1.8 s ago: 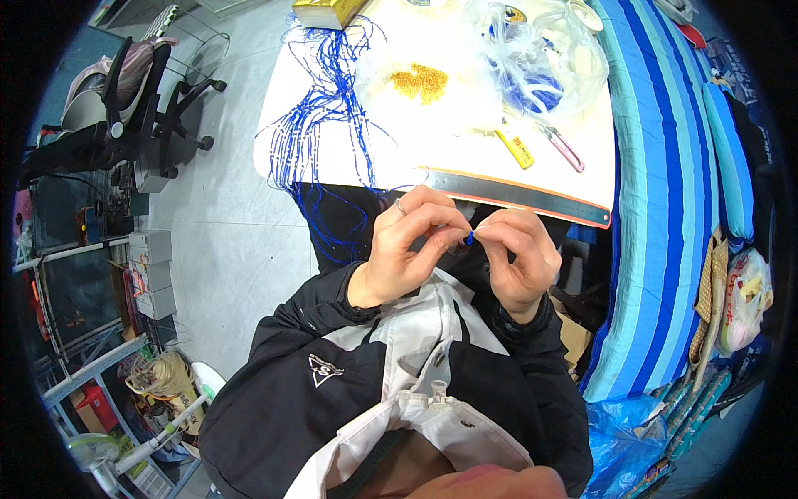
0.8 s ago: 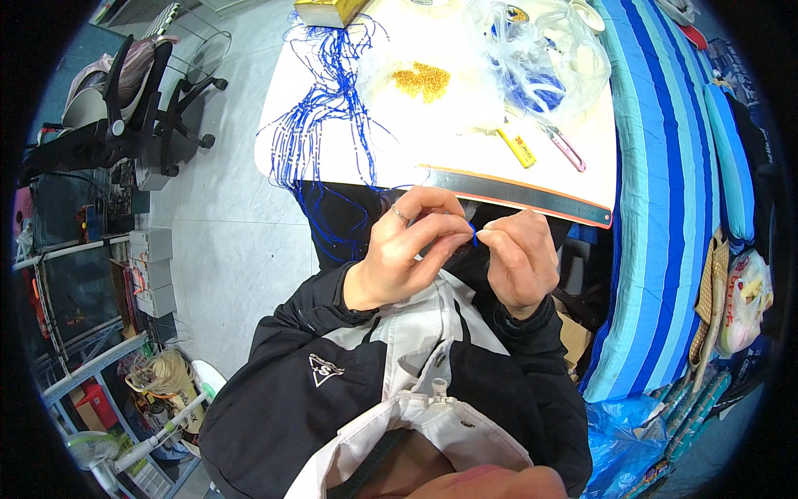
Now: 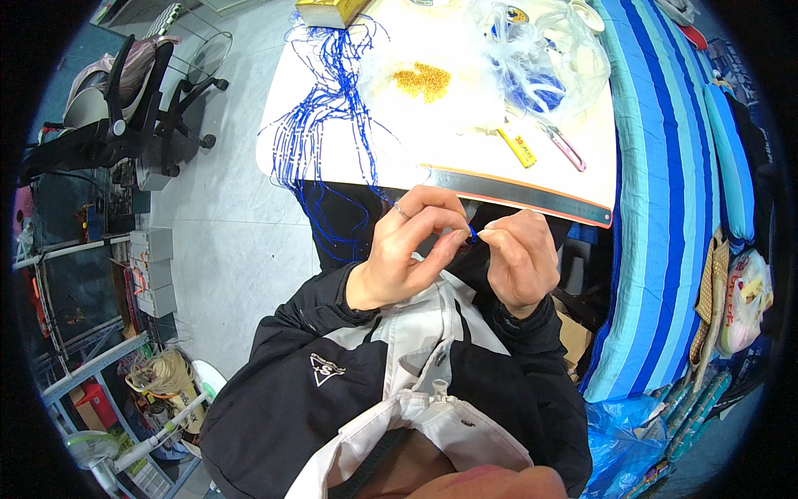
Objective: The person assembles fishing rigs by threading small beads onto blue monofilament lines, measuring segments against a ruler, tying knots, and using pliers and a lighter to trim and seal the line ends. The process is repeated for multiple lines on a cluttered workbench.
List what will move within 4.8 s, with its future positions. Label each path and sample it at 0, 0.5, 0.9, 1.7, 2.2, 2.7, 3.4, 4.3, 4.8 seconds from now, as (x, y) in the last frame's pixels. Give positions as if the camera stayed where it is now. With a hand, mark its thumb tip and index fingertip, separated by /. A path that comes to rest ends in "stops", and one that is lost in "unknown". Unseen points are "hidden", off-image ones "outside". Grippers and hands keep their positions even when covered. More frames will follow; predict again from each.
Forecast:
right hand: (486, 234)/(485, 230) (486, 234)/(486, 231) (483, 233)/(483, 229) (480, 236)/(485, 234) (475, 235)/(486, 231) (469, 234)/(479, 228) (477, 229)/(487, 224) (478, 222)/(483, 213) (490, 222)/(490, 216)

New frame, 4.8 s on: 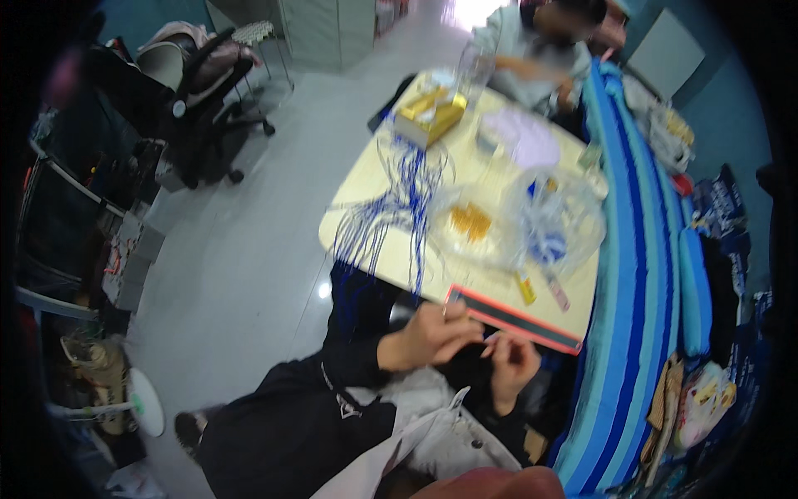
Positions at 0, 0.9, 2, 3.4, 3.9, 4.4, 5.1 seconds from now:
pink-handled thread snips: (555, 288) (555, 288) (555, 288) (555, 288) (557, 301) (510, 331) (519, 331)
blue beaded line: (484, 339) (479, 317) (483, 318) (511, 326) (507, 324) (503, 322) (499, 324)
left hand: (471, 338)/(480, 329) (430, 299)/(434, 295) (431, 295)/(433, 293) (502, 328)/(506, 327) (500, 323)/(500, 324) (494, 324)/(495, 322) (493, 327)/(494, 325)
right hand: (500, 337)/(500, 333) (531, 336)/(533, 337) (531, 337)/(534, 338) (543, 308)/(552, 296) (562, 311)/(560, 303) (510, 337)/(511, 325) (524, 326)/(521, 323)

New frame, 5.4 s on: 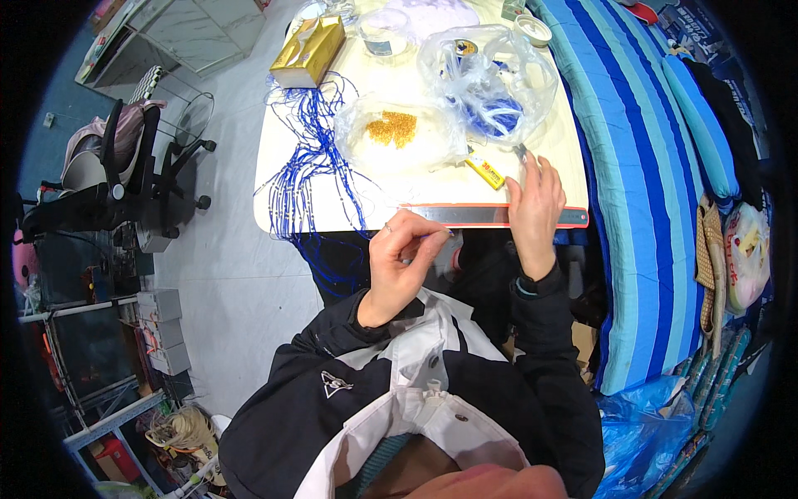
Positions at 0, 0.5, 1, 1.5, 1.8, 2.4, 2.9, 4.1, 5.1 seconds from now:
yellow lighter: (485, 170) (509, 192) (477, 233) (462, 242) (460, 241) (487, 248) (489, 177) stops
blue beaded line: (449, 232) (444, 230) (449, 232) (448, 233) (446, 235) (450, 238) (370, 257) (325, 296) hidden
left hand: (440, 235)/(441, 234) (435, 235)/(435, 230) (438, 236)/(438, 230) (437, 232)/(435, 226) (437, 234)/(435, 228) (443, 241)/(441, 239) (394, 306)/(404, 308) (275, 231)/(281, 247) (344, 202)/(345, 192)
right hand: (509, 177)/(526, 157) (504, 192)/(493, 185) (491, 226)/(463, 238) (472, 221)/(464, 255) (475, 222)/(460, 252) (453, 232)/(452, 231) (464, 217)/(464, 216) (363, 326)/(363, 329) (418, 245)/(415, 239)

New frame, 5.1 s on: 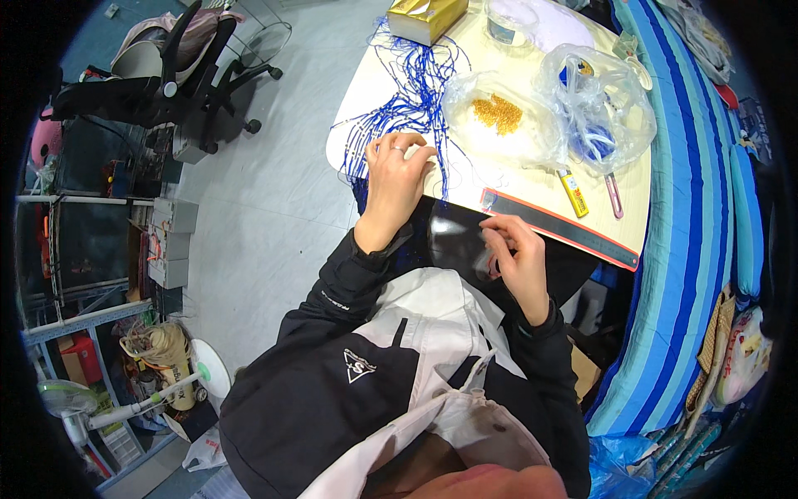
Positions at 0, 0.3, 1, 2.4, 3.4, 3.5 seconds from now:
blue beaded line: hidden (445, 173) (452, 167) (529, 231) (499, 258) (499, 258)
left hand: (427, 167)/(433, 157) (430, 160)/(436, 149) (436, 156)/(435, 152) (518, 236)/(516, 236) (515, 259)/(510, 244) (514, 259)/(509, 244)
right hand: (489, 233)/(487, 227) (456, 217)/(458, 202) (450, 189)/(460, 168) (565, 237)/(549, 237) (502, 257)/(493, 247) (501, 257)/(492, 247)

